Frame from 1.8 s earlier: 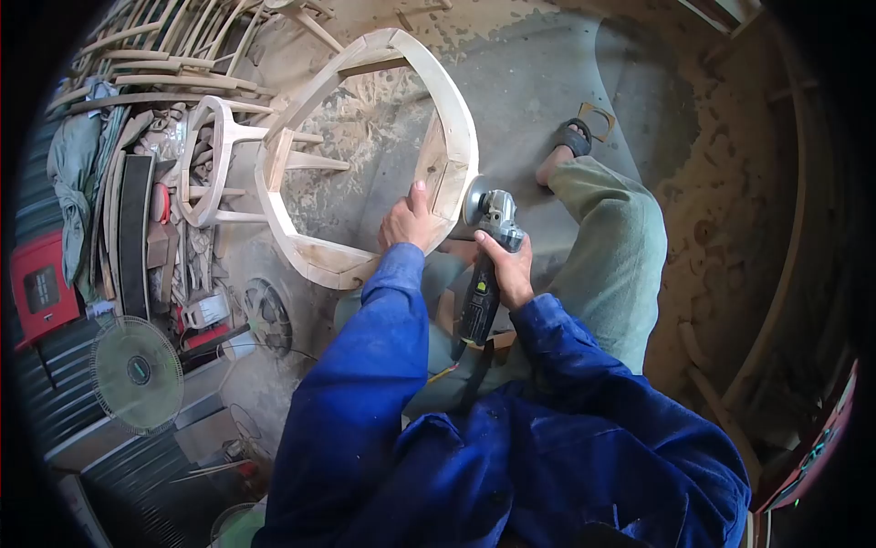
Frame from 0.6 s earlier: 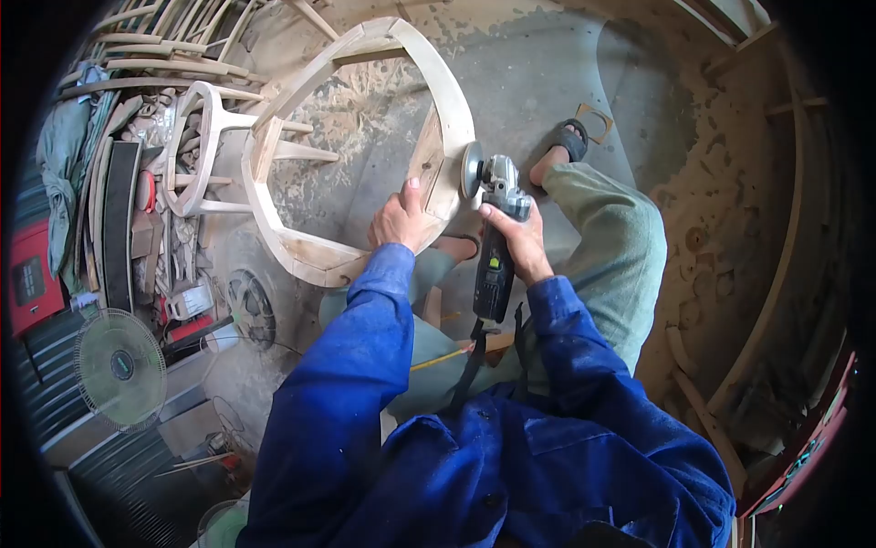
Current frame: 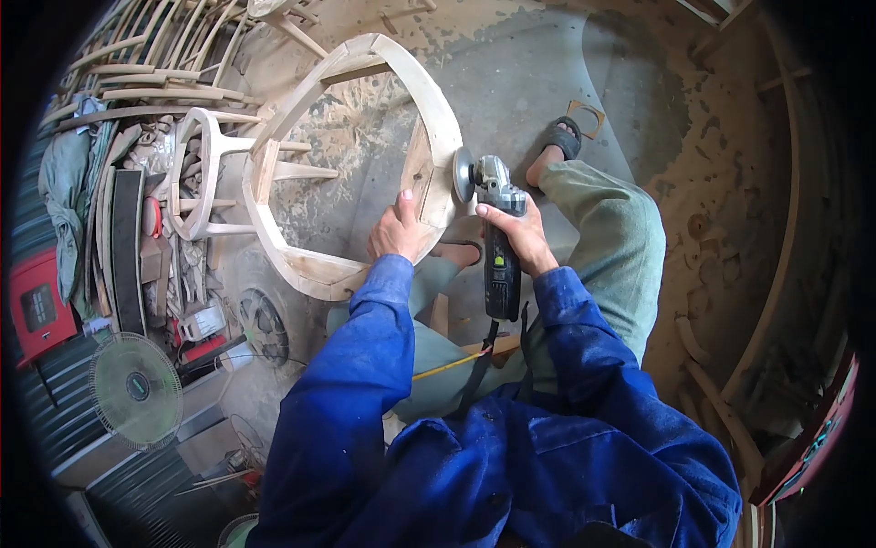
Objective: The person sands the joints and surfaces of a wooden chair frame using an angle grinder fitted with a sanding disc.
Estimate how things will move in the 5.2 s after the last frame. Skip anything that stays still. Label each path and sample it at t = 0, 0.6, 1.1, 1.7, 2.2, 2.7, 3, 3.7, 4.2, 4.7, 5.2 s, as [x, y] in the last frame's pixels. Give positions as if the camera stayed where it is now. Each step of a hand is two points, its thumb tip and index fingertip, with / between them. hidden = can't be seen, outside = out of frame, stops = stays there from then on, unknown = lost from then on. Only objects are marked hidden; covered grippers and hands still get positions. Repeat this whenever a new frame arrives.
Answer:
angle grinder with sanding disc: [500, 234] [499, 238] [500, 256] [492, 257] [483, 250] [505, 240] [501, 234] [503, 222] [503, 219] [507, 216] [505, 210]
right hand: [478, 207]/[496, 202] [478, 214]/[498, 205] [481, 223]/[490, 218] [478, 225]/[485, 226] [467, 224]/[485, 217] [491, 206]/[498, 206] [484, 207]/[492, 206] [480, 195]/[498, 189] [480, 191]/[496, 187] [485, 184]/[494, 181] [484, 174]/[492, 177]

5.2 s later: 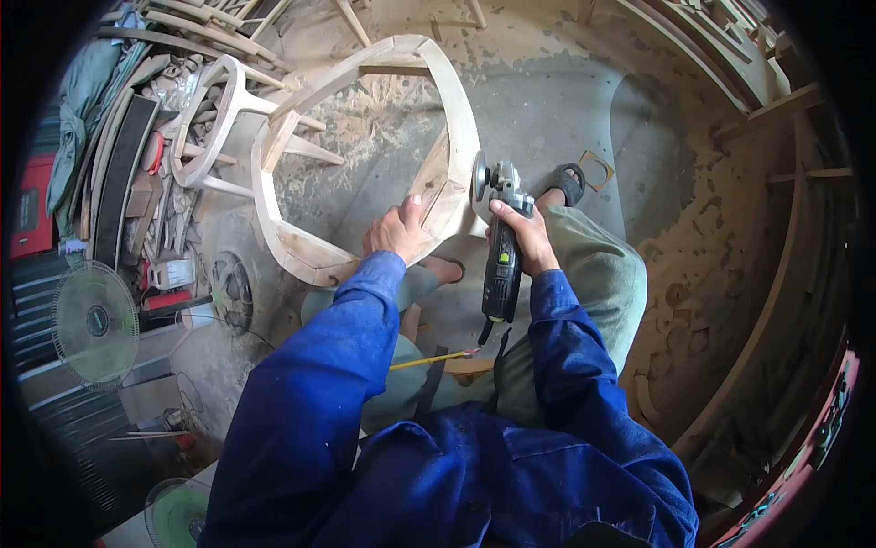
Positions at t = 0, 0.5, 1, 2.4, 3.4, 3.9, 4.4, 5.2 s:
angle grinder with sanding disc: [505, 240] [487, 272] [482, 270] [485, 266] [481, 267] [485, 253] [489, 249] [499, 242]
left hand: [416, 198]/[402, 218] [416, 195]/[403, 215] [414, 196]/[404, 216] [410, 169]/[401, 195] stops
right hand: [495, 201]/[500, 206] [475, 242]/[492, 239] [472, 241]/[483, 238] [477, 233]/[491, 232] [463, 240]/[486, 234] [470, 227]/[490, 223] [475, 221]/[492, 220] [482, 205]/[490, 207]

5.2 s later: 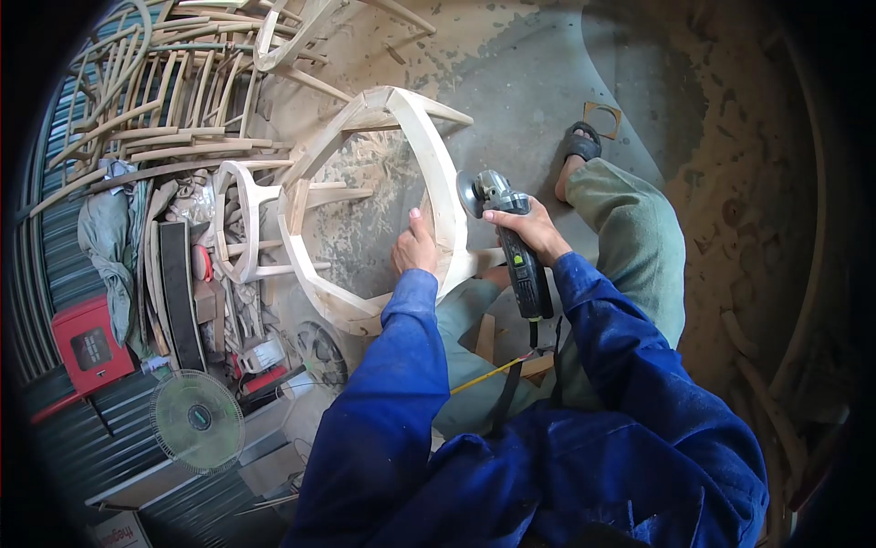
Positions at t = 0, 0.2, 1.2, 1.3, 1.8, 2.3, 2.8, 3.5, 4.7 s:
wooden chair frame: [375, 210] [375, 209] [367, 211] [367, 213] [364, 217] [364, 219] [369, 216] [370, 214] [392, 206]
angle grinder with sanding disc: [516, 242] [511, 233] [508, 235] [508, 243] [511, 271] [509, 256] [510, 276] [541, 236] [530, 252]
left hand: [415, 207]/[418, 230] [415, 209]/[420, 229] [412, 206]/[420, 224] [413, 206]/[420, 224] [407, 201]/[418, 221] [408, 204]/[422, 225] [407, 206]/[418, 230] [421, 180]/[427, 205] [448, 203]/[450, 225]
right hand: [483, 215]/[497, 212] [478, 208]/[493, 206] [478, 208]/[490, 204] [477, 221]/[490, 214] [486, 246]/[496, 243] [481, 232]/[492, 228] [488, 248]/[500, 243] [528, 194]/[537, 199] [506, 227]/[526, 219]

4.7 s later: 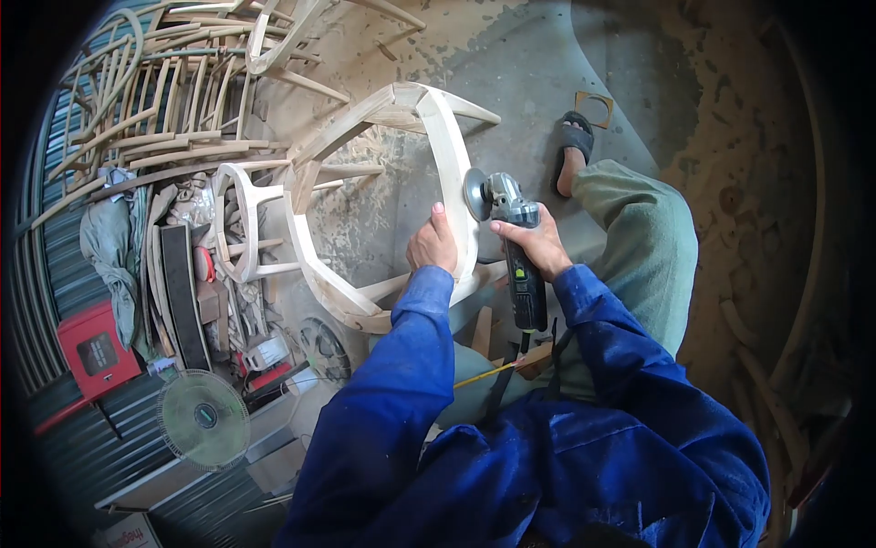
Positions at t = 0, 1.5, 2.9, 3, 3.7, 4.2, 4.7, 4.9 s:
angle grinder with sanding disc: [519, 248] [523, 228] [517, 221] [515, 221] [521, 218] [511, 191] stops
right hand: [493, 225]/[514, 215] [493, 202]/[513, 194] [486, 191]/[499, 192] [484, 191]/[498, 192] [494, 189]/[507, 188] [482, 165]/[501, 159] stops

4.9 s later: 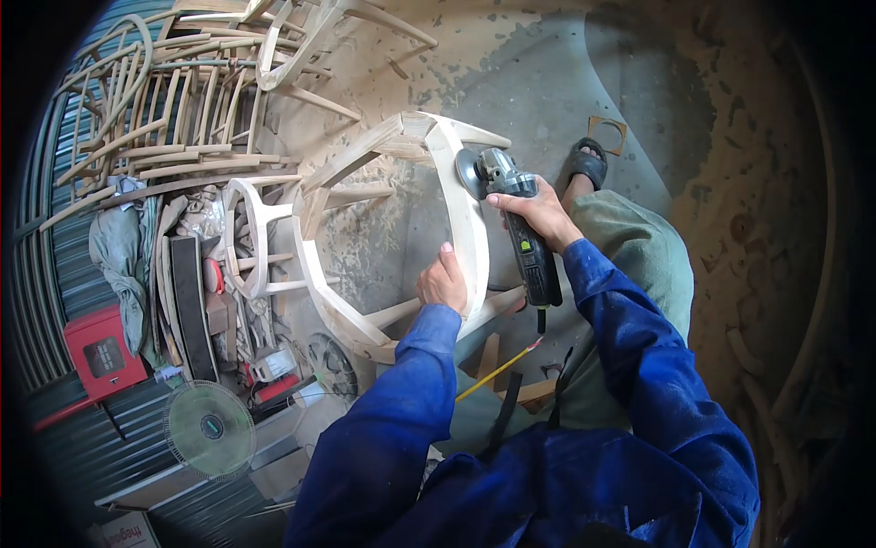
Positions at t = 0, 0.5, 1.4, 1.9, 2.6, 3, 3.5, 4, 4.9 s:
wooden chair frame: [393, 236] [390, 236] [373, 232] [362, 239] [387, 261] stops
angle grinder with sanding disc: [523, 225] [531, 242] [582, 253] [556, 250] [499, 301] [501, 301] [504, 298] [503, 289] [513, 280]
left hand: [447, 246]/[451, 258] [444, 244]/[449, 256] [420, 318]/[374, 309] [404, 228]/[405, 246] [426, 271]/[431, 281] [426, 273]/[430, 285] stops
right hand: [493, 200]/[513, 191] [501, 209]/[509, 206] [572, 201]/[573, 206] [549, 204]/[551, 206] [480, 285]/[506, 263] [481, 286]/[508, 266] [480, 282]/[508, 263] [480, 272]/[511, 252] [488, 257]/[516, 242]

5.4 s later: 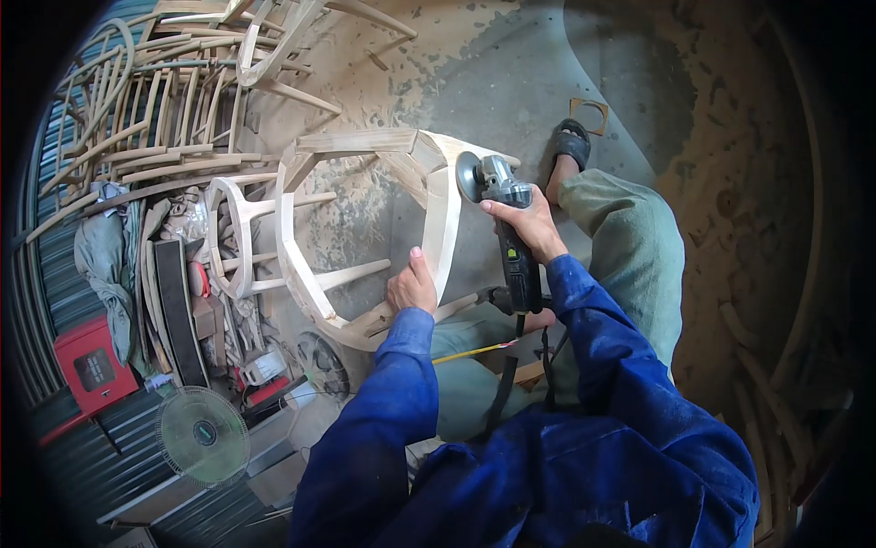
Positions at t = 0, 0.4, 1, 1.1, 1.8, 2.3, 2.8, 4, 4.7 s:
wooden chair frame: [371, 236] [371, 237] [371, 243] [372, 243] [347, 248] [346, 245] [343, 244] stops
angle grinder with sanding disc: [512, 230] [515, 225] [522, 220] [525, 220] [505, 244] [481, 261] [474, 259] [474, 253] [469, 245]
left hand: [414, 248]/[420, 263] [416, 249]/[419, 266] [425, 253]/[420, 262] [433, 252]/[416, 252] [373, 234]/[379, 251] [377, 232]/[389, 253] stops
right hand: [484, 205]/[509, 195] [485, 197]/[503, 188] [486, 192]/[498, 186] [493, 186]/[504, 184] [481, 212]/[490, 211] [456, 243]/[475, 226] [448, 245]/[470, 226] [445, 240]/[466, 221] [438, 233]/[458, 207]

